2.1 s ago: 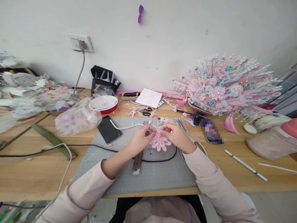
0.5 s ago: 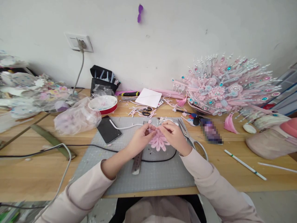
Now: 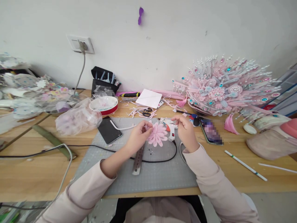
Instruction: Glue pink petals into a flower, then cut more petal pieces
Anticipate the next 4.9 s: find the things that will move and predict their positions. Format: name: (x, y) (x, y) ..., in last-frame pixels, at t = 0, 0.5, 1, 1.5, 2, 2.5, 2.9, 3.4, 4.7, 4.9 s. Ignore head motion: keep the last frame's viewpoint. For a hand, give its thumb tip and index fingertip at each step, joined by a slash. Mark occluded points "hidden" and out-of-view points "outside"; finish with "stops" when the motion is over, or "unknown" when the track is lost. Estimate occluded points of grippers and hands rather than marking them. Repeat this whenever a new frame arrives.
pink looped-petal flower: (157, 134) (153, 127) (150, 123) (147, 120) (145, 122) (147, 122) (147, 122) (146, 124) (158, 139) (157, 139)
white hot glue gun: (170, 126) (170, 126) (172, 123) (176, 116) (171, 123) (169, 125) (169, 125) (172, 123) (171, 121) (171, 121)
left hand: (153, 129)/(152, 129) (148, 124)/(149, 121) (144, 120)/(146, 116) (141, 117)/(141, 118) (142, 117)/(140, 120) (142, 119)/(141, 123) (142, 119)/(141, 123) (141, 119)/(140, 123) (155, 132)/(151, 135) (155, 132)/(151, 135)
right hand: (178, 122)/(172, 121) (180, 125)/(178, 133) (170, 129)/(174, 134) (174, 124)/(174, 128) (168, 133)/(171, 138) (165, 136)/(172, 143) (166, 137)/(174, 143) (169, 131)/(172, 138) (174, 121)/(174, 122) (173, 122)/(172, 123)

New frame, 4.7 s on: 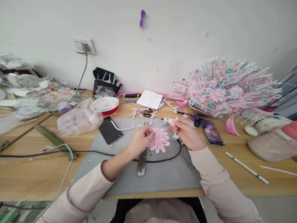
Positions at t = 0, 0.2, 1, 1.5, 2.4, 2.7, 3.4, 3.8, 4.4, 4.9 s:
pink looped-petal flower: (158, 140) (158, 140) (158, 141) (159, 142) (159, 143) (153, 131) (148, 122) (150, 122) (160, 135) (160, 135)
small pink petal loop: hidden hidden hidden hidden hidden hidden (153, 138) (169, 126) (165, 127) (162, 127)
left hand: (155, 133)/(152, 136) (155, 133)/(152, 136) (155, 133)/(153, 136) (156, 133)/(153, 136) (155, 136)/(155, 134) (148, 128)/(150, 126) (143, 121)/(141, 119) (145, 122)/(142, 120) (156, 134)/(153, 132) (157, 134)/(154, 132)
right hand: (175, 122)/(174, 123) (173, 123)/(172, 124) (163, 133)/(160, 131) (162, 132)/(159, 133) (161, 131)/(158, 131) (168, 126)/(164, 126) (156, 140)/(155, 140) (171, 126)/(167, 125) (165, 127)/(161, 127) (163, 128)/(160, 128)

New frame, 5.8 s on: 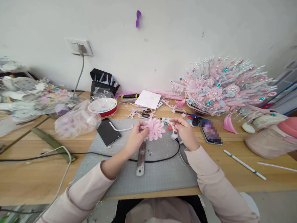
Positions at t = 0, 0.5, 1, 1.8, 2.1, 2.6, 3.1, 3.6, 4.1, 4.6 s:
pink looped-petal flower: (155, 129) (159, 139) (160, 142) (160, 140) (159, 141) (155, 129) (151, 124) (148, 121) (145, 118) (147, 119)
white hot glue gun: (171, 125) (171, 125) (171, 125) (171, 125) (171, 125) (171, 125) (172, 124) (180, 113) (173, 123) (170, 125)
left hand: (150, 129)/(147, 127) (156, 134)/(155, 132) (157, 135)/(157, 134) (158, 135)/(156, 133) (158, 134)/(156, 132) (149, 127)/(149, 126) (145, 124)/(148, 120) (141, 122)/(144, 115) (140, 121)/(142, 114) (143, 124)/(146, 116)
right hand: (176, 123)/(171, 123) (161, 129)/(160, 129) (161, 131)/(161, 132) (161, 130)/(160, 133) (160, 130)/(158, 133) (180, 121)/(176, 120) (171, 131)/(177, 137) (180, 120)/(181, 124) (170, 130)/(171, 139) (167, 132)/(173, 143)

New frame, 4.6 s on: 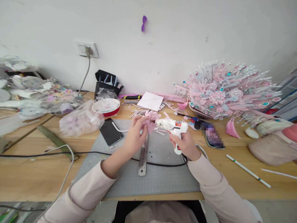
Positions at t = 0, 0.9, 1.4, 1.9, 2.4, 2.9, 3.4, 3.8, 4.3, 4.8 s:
pink looped-petal flower: (150, 121) (151, 123) (153, 125) (158, 134) (162, 143) (162, 146) (162, 146) (161, 141) stops
white hot glue gun: (174, 127) (183, 121) (174, 127) (169, 126) stops
left hand: (146, 125)/(149, 117) (145, 125)/(148, 119) (146, 126)/(148, 121) (151, 134)/(153, 129) (156, 141)/(160, 135) (155, 143)/(161, 136) (155, 141)/(162, 136) (153, 140)/(158, 133) stops
right hand: (169, 134)/(175, 146) (178, 125)/(176, 136) (171, 128)/(175, 139) unknown

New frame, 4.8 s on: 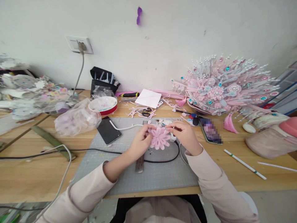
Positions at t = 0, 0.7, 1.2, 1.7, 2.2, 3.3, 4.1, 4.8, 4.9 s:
pink looped-petal flower: (159, 138) (161, 139) (160, 139) (159, 136) (159, 134) (154, 140) (155, 131) stops
left hand: (151, 135)/(156, 130) (154, 134)/(157, 131) (154, 134)/(156, 131) (153, 132)/(156, 129) (150, 128)/(152, 124) (154, 131)/(151, 134) (153, 127)/(150, 129) stops
right hand: (167, 128)/(166, 129) (164, 130)/(164, 130) (162, 131)/(163, 132) (165, 127)/(164, 127) (165, 127)/(165, 129) (159, 132)/(160, 135) (163, 128)/(165, 128) (162, 129)/(162, 132) (162, 130)/(162, 132)

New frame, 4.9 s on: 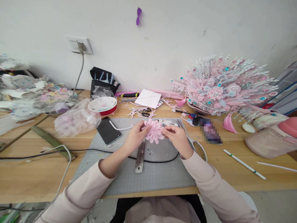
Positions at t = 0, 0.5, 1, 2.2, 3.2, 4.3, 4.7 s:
left hand: (151, 126)/(148, 130) (152, 127)/(149, 130) (148, 124)/(147, 123) (149, 128)/(149, 130) (150, 128)/(148, 133) (152, 127)/(149, 129) (152, 128)/(148, 131)

